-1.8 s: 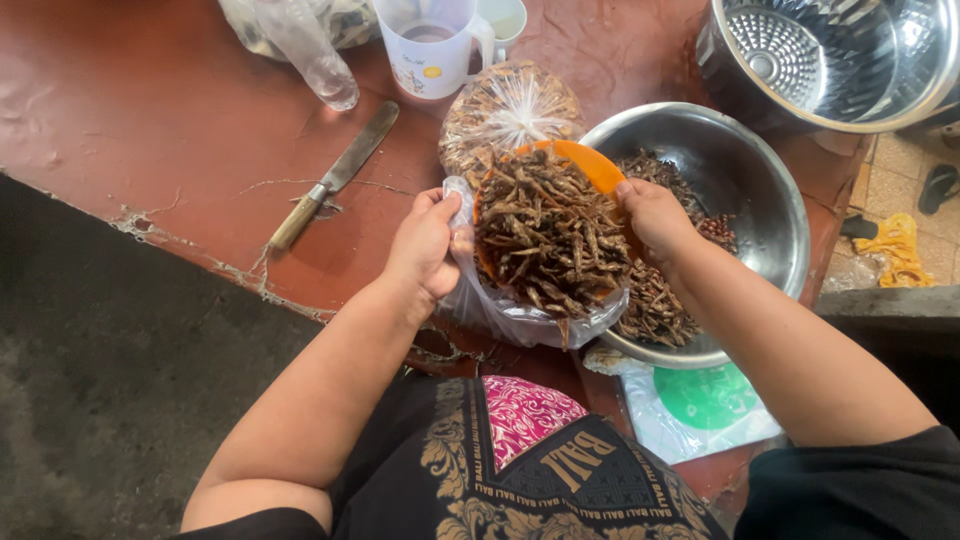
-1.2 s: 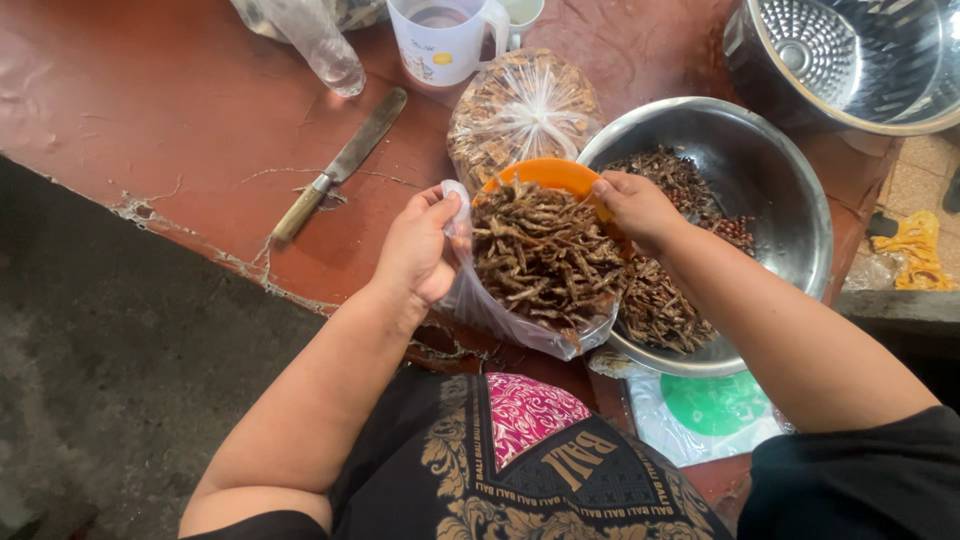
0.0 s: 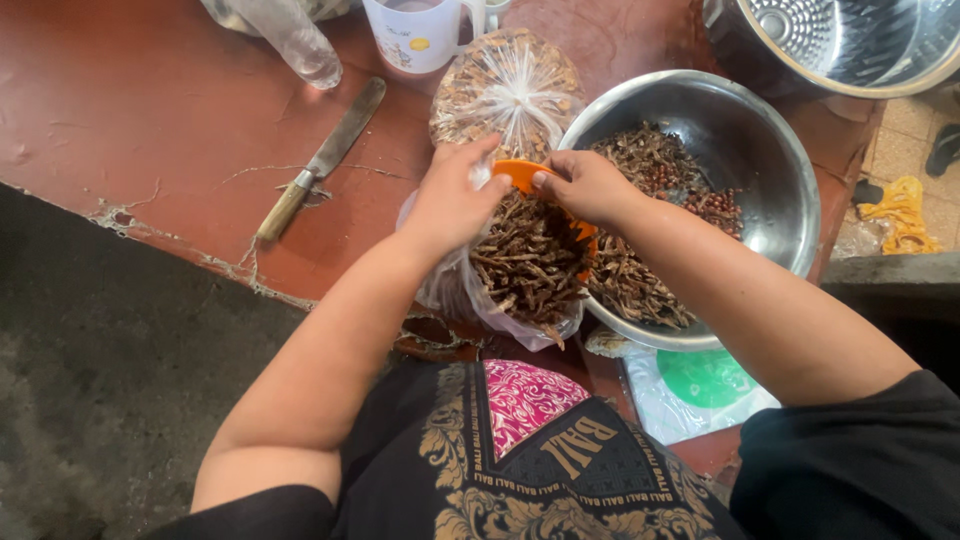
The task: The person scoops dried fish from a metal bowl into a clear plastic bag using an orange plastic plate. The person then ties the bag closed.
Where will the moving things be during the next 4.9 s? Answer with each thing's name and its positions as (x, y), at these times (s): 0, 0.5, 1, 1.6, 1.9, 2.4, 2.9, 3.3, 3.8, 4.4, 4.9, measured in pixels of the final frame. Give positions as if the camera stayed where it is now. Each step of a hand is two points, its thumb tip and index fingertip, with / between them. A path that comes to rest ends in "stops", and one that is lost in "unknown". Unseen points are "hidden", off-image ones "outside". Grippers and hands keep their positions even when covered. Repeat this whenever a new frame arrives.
orange plastic plate: (531, 233) (529, 236) (531, 235) (532, 232) (530, 228) (520, 226) (511, 218) (526, 234) (558, 211) (783, 233) (728, 209)
open clear plastic bag: (502, 280) (503, 279) (503, 279) (515, 280) (518, 276) (510, 268) (505, 266) (514, 263) (522, 255) (533, 273) (529, 273)
left hand: (502, 177)/(496, 132) (509, 170)/(511, 160) (506, 168)/(508, 160) (499, 168)/(500, 161) (496, 168)/(498, 159) (495, 173)/(497, 164) (460, 188)/(478, 168) (450, 182)/(463, 163) (450, 175)/(457, 160) (458, 228)/(449, 195) (459, 294)/(446, 270)
right hand: (536, 179)/(538, 190) (542, 175)/(539, 170) (582, 314)/(588, 309) (607, 303)/(615, 307) (625, 266)/(639, 245) (563, 210)/(568, 191) (580, 214)/(585, 210) (589, 253)/(599, 240) (627, 223)/(639, 219) (842, 276)/(850, 282) (618, 319)/(630, 284)

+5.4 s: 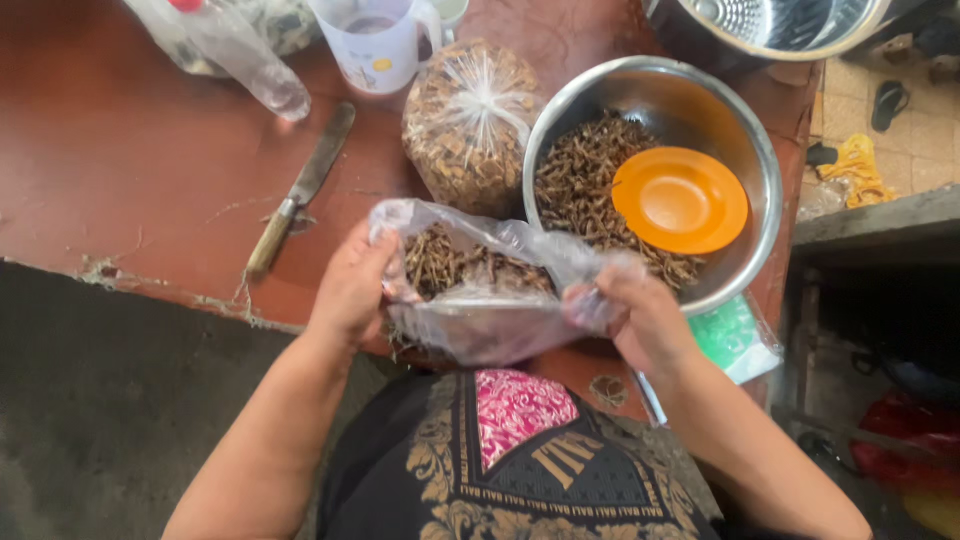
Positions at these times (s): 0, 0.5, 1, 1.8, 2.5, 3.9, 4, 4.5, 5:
orange plastic plate: (679, 199) (679, 199) (679, 199) (679, 199) (679, 199) (679, 199) (679, 199) (707, 187) (731, 84)
open clear plastic bag: (483, 285) (509, 284) (500, 294) (497, 299) (500, 286) (512, 282) (510, 281) (526, 285) (495, 273)
metal bowl: (653, 186) (653, 186) (653, 186) (653, 186) (653, 186) (653, 186) (653, 186) (653, 186) (664, 167)
left hand: (389, 231)/(400, 232) (477, 281)/(461, 205) (450, 208)/(463, 212) (417, 345)/(425, 337) (459, 269)/(453, 237) (424, 288)/(417, 264) (405, 274)/(389, 257) (523, 215)/(522, 194) (531, 184)/(522, 179)
right hand: (604, 276)/(590, 269) (585, 287)/(599, 216) (601, 241)/(593, 249) (587, 371)/(584, 363) (574, 306)/(588, 295) (602, 358)/(600, 338) (654, 339)/(663, 326) (723, 215)/(728, 221) (767, 103)/(769, 66)

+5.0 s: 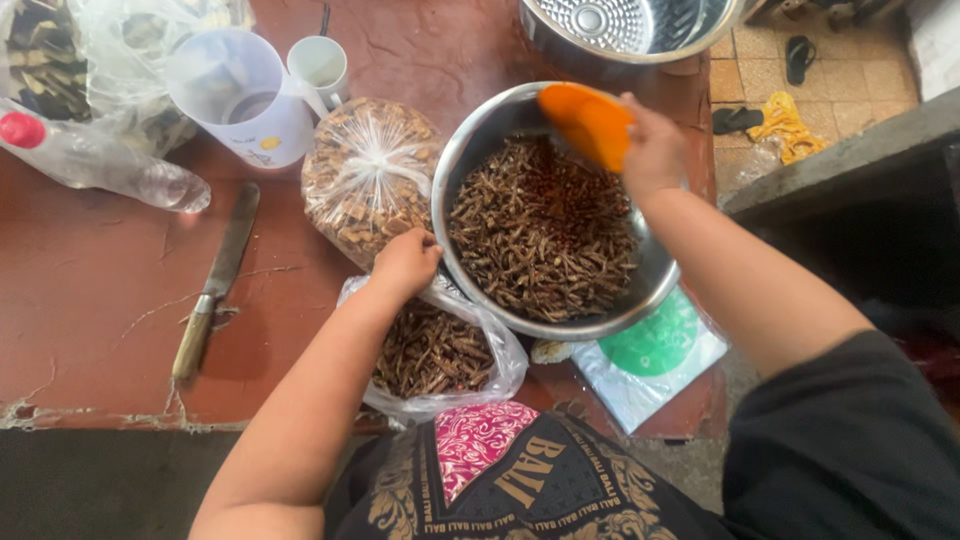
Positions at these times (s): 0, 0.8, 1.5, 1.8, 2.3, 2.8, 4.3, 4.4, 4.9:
orange plastic plate: (591, 126) (626, 125) (607, 171) (588, 162) (561, 191) (546, 199) (570, 203) (551, 206) (456, 258)
open clear plastic bag: (437, 347) (437, 347) (437, 347) (437, 347) (437, 347) (437, 347) (424, 332) stops
metal bowl: (557, 210) (557, 195) (560, 193) (563, 196) (565, 205) (563, 206) (538, 204) stops
left hand: (439, 249)/(432, 243) (446, 226)/(442, 217) (453, 212)/(449, 202) (461, 208)/(459, 199) (459, 210)/(456, 202) (456, 207)/(456, 198) (358, 340)/(296, 309) (364, 342)/(311, 315) (352, 289)/(345, 292)
right hand: (634, 132)/(625, 98) (674, 138)/(659, 107) (655, 154)/(649, 153) (637, 155)/(630, 154) (605, 182)/(597, 182) (586, 193)/(587, 180) (626, 206)/(624, 194) (609, 212)/(607, 198) (519, 249)/(516, 239)

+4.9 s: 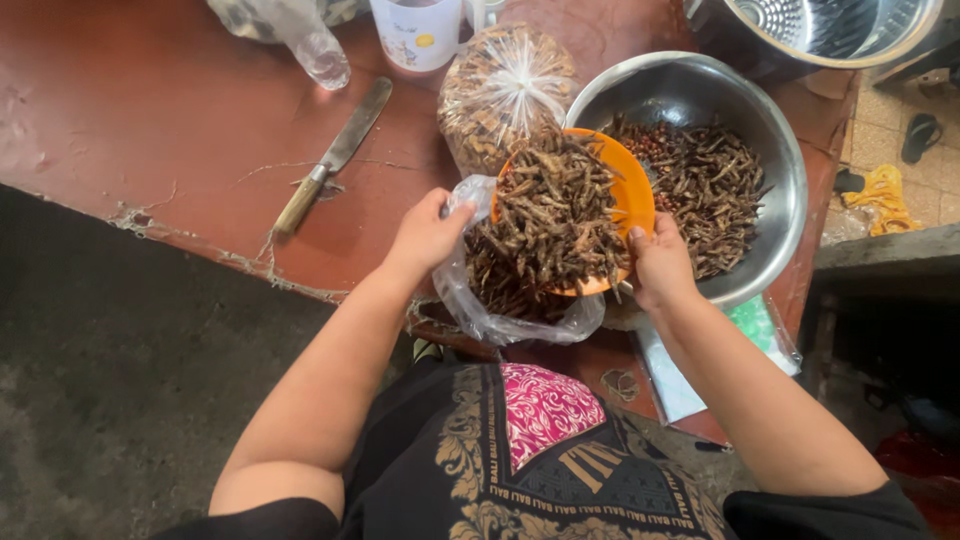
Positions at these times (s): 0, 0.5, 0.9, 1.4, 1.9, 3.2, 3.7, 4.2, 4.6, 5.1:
orange plastic plate: (574, 212) (564, 244) (555, 250) (551, 251) (548, 253) (546, 220) (549, 223) (580, 228) (605, 229) (725, 188)
open clear plastic bag: (510, 270) (507, 265) (502, 266) (503, 271) (504, 271) (511, 272) (511, 258) (509, 250) (513, 256) (505, 241)
left hand: (472, 205)/(457, 207) (470, 176)/(467, 181) (485, 162)/(463, 160) (468, 186)/(479, 183) (483, 188)/(508, 164) (476, 218)/(465, 209) (467, 215)/(458, 207) (471, 216)/(459, 204) (482, 243)/(457, 217) (579, 324)/(575, 322)
right hand: (633, 225)/(632, 214) (624, 247)/(623, 235) (614, 245)/(611, 231) (609, 243)/(606, 230) (607, 242)/(601, 227) (601, 215)/(599, 202) (598, 219)/(612, 214) (597, 227)/(613, 210) (642, 229)/(661, 210) (797, 183)/(831, 165)

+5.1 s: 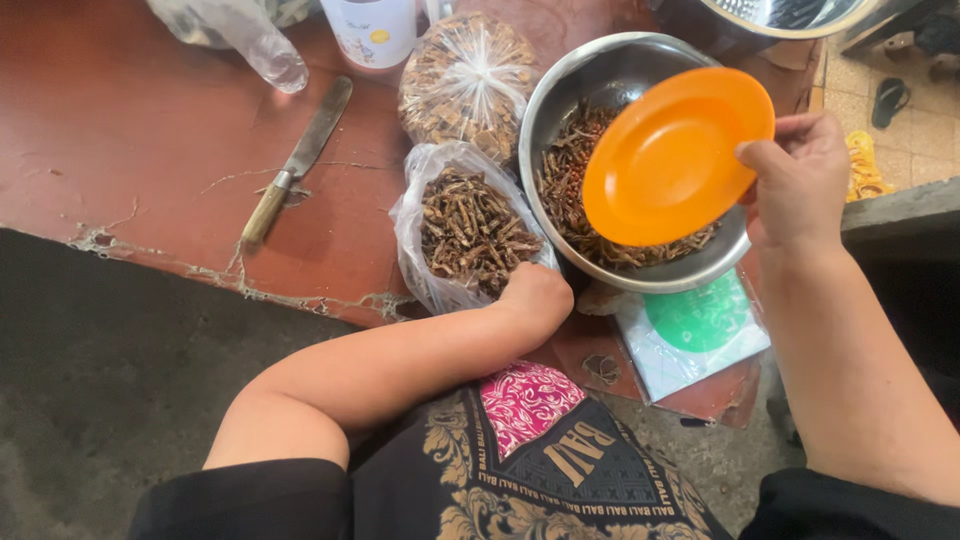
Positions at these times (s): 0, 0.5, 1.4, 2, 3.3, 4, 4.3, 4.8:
orange plastic plate: (678, 156) (684, 178) (667, 189) (710, 147) (659, 160) (689, 147) (706, 181) (675, 200)
open clear plastic bag: (473, 231) (464, 234) (457, 239) (479, 260) stops
metal bowl: (642, 162) (642, 162) (642, 162) (642, 162) (632, 167) (636, 163) (650, 156) (669, 164)
left hand: (554, 306)/(550, 304) (539, 286)/(532, 281) (482, 327)/(477, 314) (501, 182)/(494, 171) (502, 145)/(491, 113) (521, 140)/(518, 99) (536, 122)/(539, 89) (563, 120)/(570, 94)
right hand: (746, 144)/(776, 122) (748, 168)/(771, 154) (724, 182)/(743, 169) (746, 145)/(750, 109) (701, 161)/(688, 132) (718, 121)/(716, 100) (754, 159)/(756, 149) (742, 180)/(725, 185)

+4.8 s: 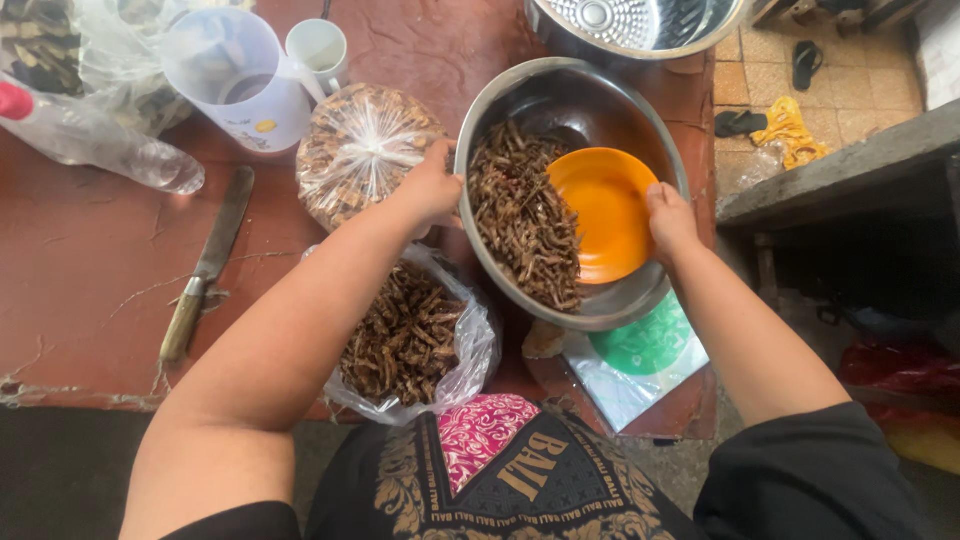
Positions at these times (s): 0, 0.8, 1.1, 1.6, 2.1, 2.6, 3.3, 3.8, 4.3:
orange plastic plate: (600, 214) (576, 210) (573, 212) (558, 209) (563, 205) (567, 195) (571, 169) (471, 193) (454, 252)
open clear plastic bag: (408, 336) (408, 336) (408, 336) (408, 336) (408, 336) (388, 318) (381, 328) (404, 308) (399, 311)
metal bowl: (573, 193) (578, 197) (579, 201) (569, 197) (557, 201) (534, 187) stops
left hand: (463, 176)/(465, 150) (473, 179)/(473, 152) (476, 177)/(476, 152) (457, 180)/(460, 152) (438, 195)/(432, 161) (470, 404)/(450, 372) (393, 335)/(379, 315) (331, 276)/(308, 246) (323, 250)/(322, 253)
right hand: (653, 185)/(641, 191) (622, 190)/(606, 192) (605, 190)/(590, 189) (590, 194)/(575, 192) (612, 196)/(601, 188) (627, 194)/(613, 189) (632, 180)/(616, 173) (535, 202)/(521, 191) (524, 241)/(510, 243)

